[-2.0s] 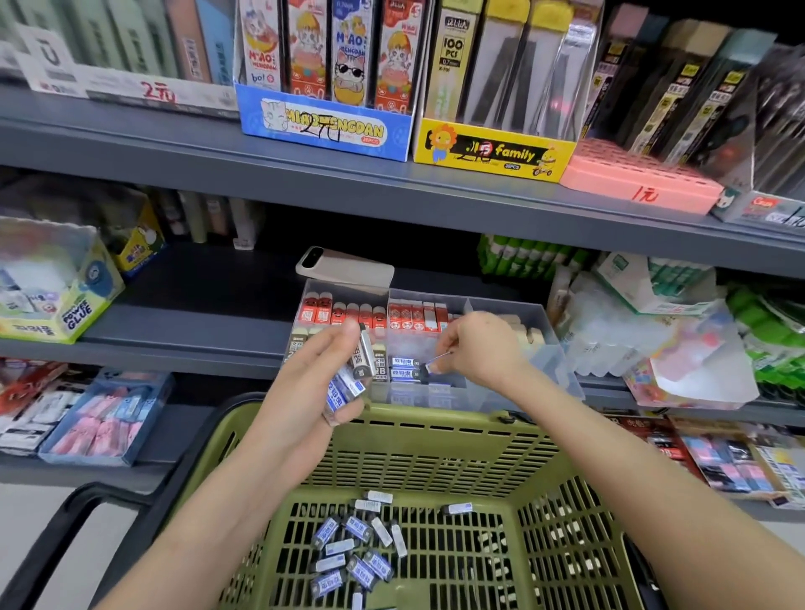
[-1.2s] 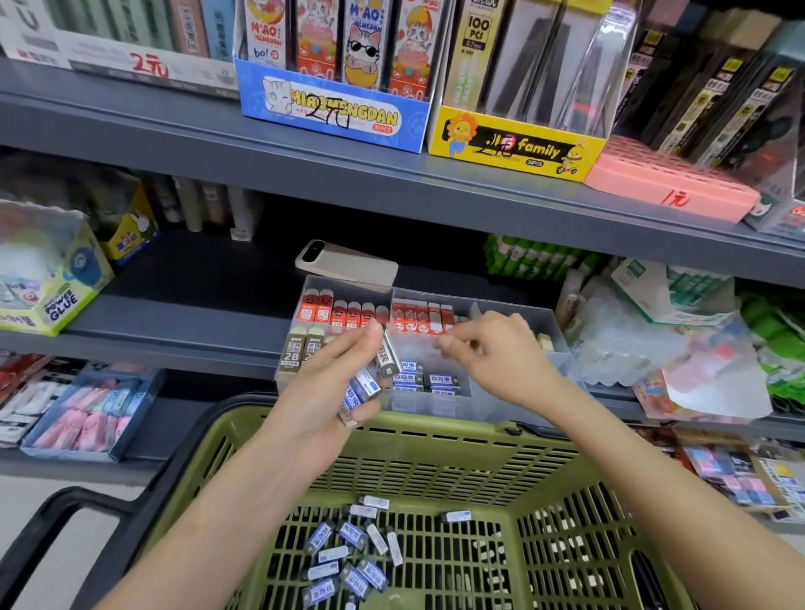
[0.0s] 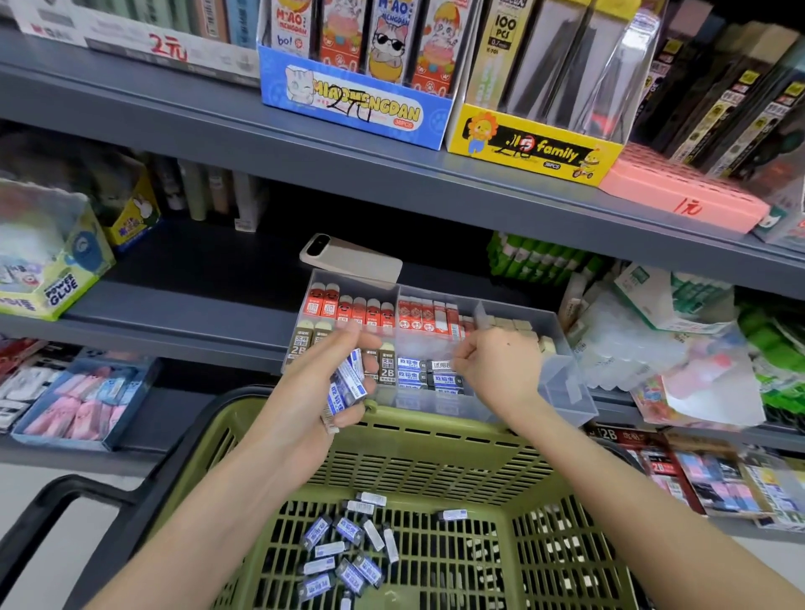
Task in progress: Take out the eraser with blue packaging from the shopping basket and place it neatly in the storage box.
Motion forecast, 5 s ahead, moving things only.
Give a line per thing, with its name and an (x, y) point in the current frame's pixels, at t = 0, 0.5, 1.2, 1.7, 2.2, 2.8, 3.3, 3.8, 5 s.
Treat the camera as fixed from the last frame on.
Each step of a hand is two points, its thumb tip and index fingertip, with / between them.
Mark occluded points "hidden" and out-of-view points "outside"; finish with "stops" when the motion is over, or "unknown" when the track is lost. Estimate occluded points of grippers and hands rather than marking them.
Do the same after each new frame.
bunch of blue erasers: (346, 385) (374, 403) (368, 409) (365, 407) (363, 419) (339, 383) (359, 370) hidden hidden
blue-wrapped eraser: hidden (395, 379) (484, 383) (473, 391) hidden hidden hidden hidden hidden
blue-wrapped eraser: hidden hidden (383, 401) (379, 393) (405, 381) (424, 381) (412, 376) hidden hidden
blue-wrapped eraser: hidden hidden hidden hidden hidden hidden hidden (427, 359) (411, 367)
left hand: (361, 329)/(389, 349) (393, 367)/(403, 343) (404, 367)/(409, 356) (391, 360)/(404, 358) (404, 359)/(420, 344) (364, 321)/(376, 321) (353, 346)/(365, 321) (384, 358)/(397, 335) (364, 417)/(377, 384)
right hand: (468, 349)/(465, 358) (434, 335)/(426, 354) (463, 375)/(480, 359) (453, 367)/(461, 360) (396, 371)/(414, 390) (427, 382)/(425, 380) (422, 344)/(420, 368) (438, 355)/(432, 359) (411, 372)/(407, 370)

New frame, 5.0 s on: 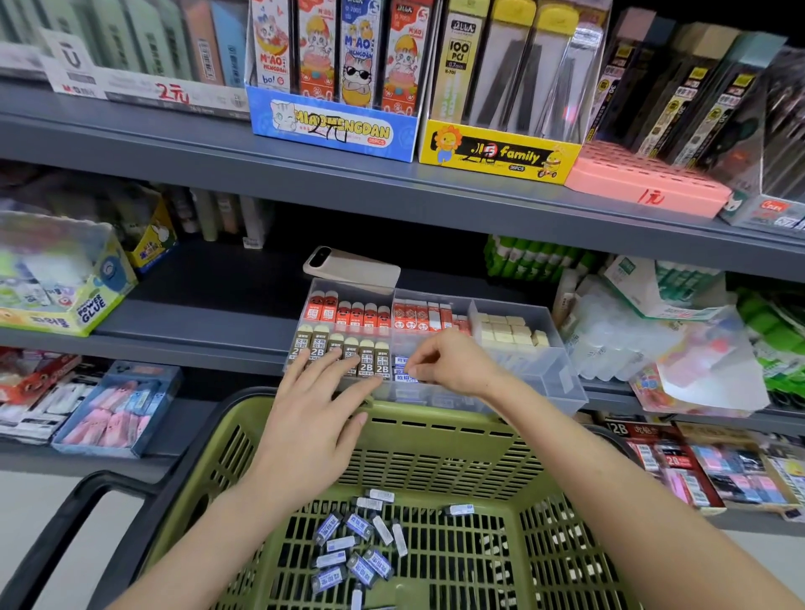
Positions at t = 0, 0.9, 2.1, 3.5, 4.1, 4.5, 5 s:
bunch of blue erasers: hidden (348, 527) (314, 514) (334, 401) (323, 380) (316, 393) (312, 390)
blue-wrapped eraser: hidden hidden hidden (447, 373) (417, 368) hidden hidden
blue-wrapped eraser: hidden hidden hidden (360, 356) (343, 338) (351, 350) (427, 333)
left hand: (360, 410)/(373, 381) (351, 548)/(337, 507) (341, 470)/(342, 488) (362, 353)/(373, 365) (350, 337)/(363, 349) (352, 351)/(357, 351) (331, 335)/(348, 355)
right hand: (407, 369)/(404, 367) (369, 527)/(393, 509) (374, 543)/(375, 519) (438, 344)/(439, 345) (420, 361)/(422, 370) (381, 320)/(369, 341) (440, 328)/(449, 319)

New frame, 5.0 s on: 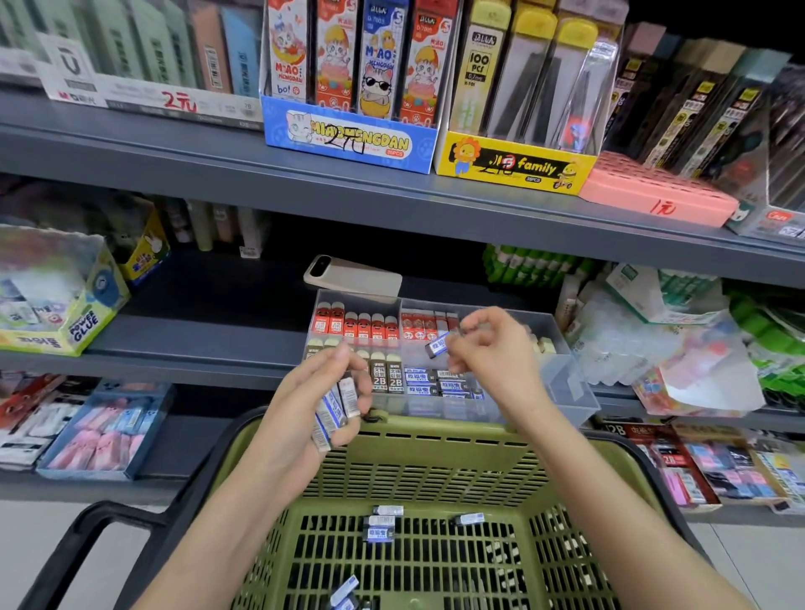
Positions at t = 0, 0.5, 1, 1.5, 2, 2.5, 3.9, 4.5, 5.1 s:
bunch of blue erasers: (333, 410) (330, 407) (358, 418) (355, 437) (360, 419) (389, 412) (396, 382) (388, 364) (424, 363)
blue-wrapped eraser: (440, 345) (422, 372) hidden hidden hidden hidden hidden hidden hidden
blue-wrapped eraser: (350, 396) (345, 392) (379, 405) (479, 370) (452, 383) (464, 387) hidden hidden hidden
blue-wrapped eraser: hidden hidden hidden hidden hidden hidden hidden (467, 363) (456, 378)
left hand: (351, 352)/(369, 372) (338, 346)/(372, 367) (366, 345)/(395, 356) (373, 362)/(406, 391) (376, 349)/(407, 382) (371, 334)/(425, 371) (396, 345)/(405, 333) (394, 339)/(393, 342) (425, 355)/(410, 342)
right hand: (453, 339)/(463, 330) (428, 360)/(440, 370) (370, 391)/(367, 375) (473, 368)/(471, 368) (466, 378)/(453, 390) (441, 338)/(444, 368) (429, 364)/(442, 387) (480, 352)/(480, 356) (464, 353)/(468, 365)

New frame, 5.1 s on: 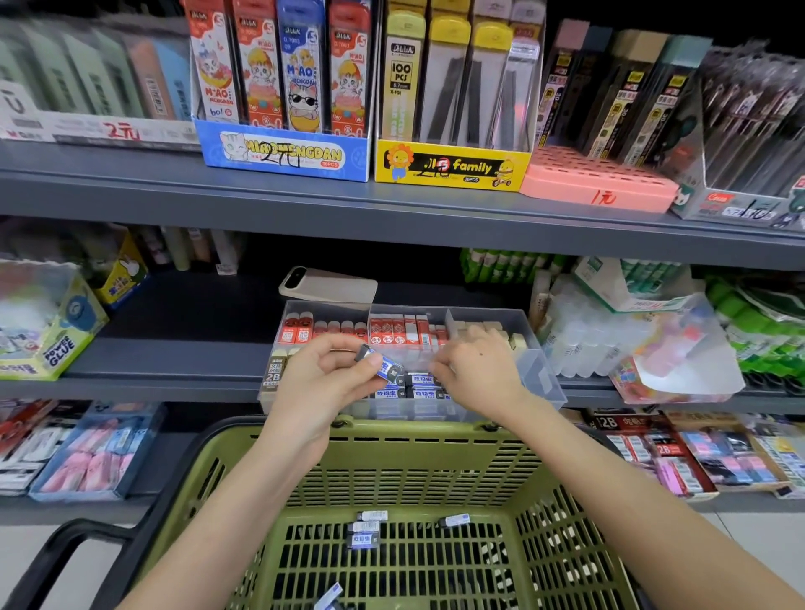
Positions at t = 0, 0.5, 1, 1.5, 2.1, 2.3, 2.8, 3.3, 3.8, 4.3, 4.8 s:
bunch of blue erasers: hidden hidden hidden hidden outside outside outside (335, 587) (355, 581) (326, 543) (329, 429)
blue-wrapped eraser: hidden (445, 340) (420, 368) (417, 370) hidden hidden hidden hidden hidden hidden hidden
blue-wrapped eraser: hidden hidden hidden hidden outside outside outside outside outside (387, 596) (456, 355)
left hand: (380, 358)/(367, 346) (429, 358)/(424, 339) (447, 423)/(433, 376) (446, 425)/(433, 381) (358, 528)/(359, 499) outside/(367, 573) outside/(358, 589) (344, 580)/(350, 566) (379, 535)/(387, 555) (358, 480)/(363, 501) (362, 377)/(364, 384)
right hand: (430, 354)/(438, 366) (454, 339)/(454, 333) (425, 346)/(435, 353) (424, 350)/(439, 343) (399, 602)/(396, 561) outside outside/(421, 605) outside/(421, 587) (398, 521)/(398, 514) (376, 603)/(380, 598) (450, 347)/(456, 345)

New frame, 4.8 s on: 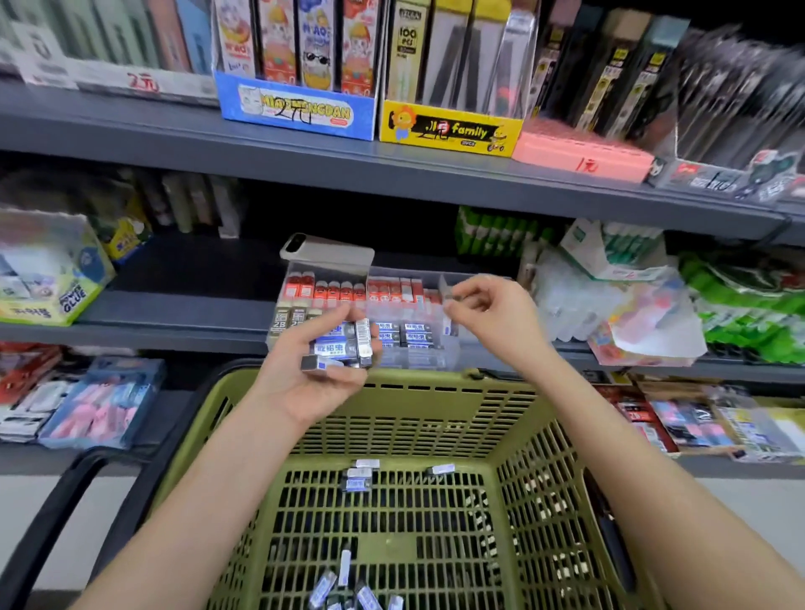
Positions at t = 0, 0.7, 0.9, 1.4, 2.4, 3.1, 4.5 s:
bunch of blue erasers: (340, 347) (336, 325) (343, 325) (328, 313) (322, 301) (345, 328) (337, 313)
blue-wrapped eraser: (449, 308) (443, 324) hidden hidden hidden hidden hidden
blue-wrapped eraser: (364, 340) (360, 326) (367, 327) (405, 294) (383, 322) hidden hidden
blue-wrapped eraser: hidden hidden hidden hidden (346, 299) (406, 311) (418, 323)
blue-wrapped eraser: hidden hidden hidden hidden hidden (338, 315) (399, 299)
left hand: (367, 313)/(367, 322) (343, 288)/(364, 307) (343, 281)/(374, 304) (320, 272)/(347, 296) (337, 288)/(336, 285) (376, 301)/(374, 312) (344, 280)/(359, 300)
right hand: (444, 300)/(449, 298) (438, 307)/(447, 310) (395, 302)/(392, 309) (414, 281)/(412, 272) (386, 301)/(394, 325) (390, 287)/(389, 287) (406, 297)/(415, 295)

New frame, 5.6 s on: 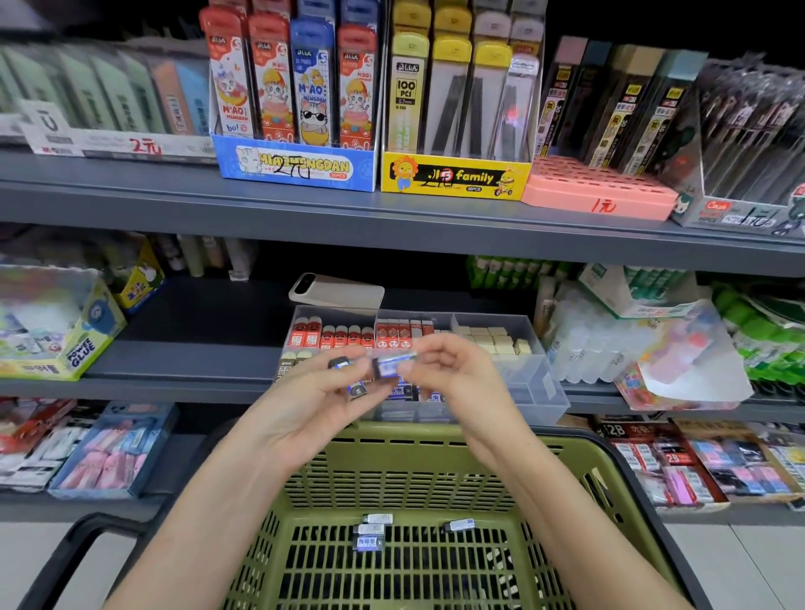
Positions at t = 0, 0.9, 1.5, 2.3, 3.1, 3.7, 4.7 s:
bunch of blue erasers: (371, 532) (371, 532) (371, 532) (371, 532) (385, 539) (395, 543) (290, 536)
blue-wrapped eraser: (460, 524) (460, 524) (460, 524) (460, 524) (454, 528) (417, 532) hidden
blue-wrapped eraser: hidden hidden (442, 341) (425, 376) stops
blue-wrapped eraser: hidden hidden hidden hidden outside outside (374, 599)
left hand: (373, 371)/(380, 354) (351, 368)/(358, 364) (440, 340)/(439, 333) (400, 440)/(397, 401) (385, 559)/(391, 504) (403, 518)/(413, 529) (326, 509)/(341, 481)
right hand: (396, 367)/(407, 352) (396, 335)/(392, 350) (443, 346)/(435, 343) (417, 371)/(438, 395) (454, 533)/(454, 517) (410, 536)/(414, 540) (358, 595)/(365, 567)

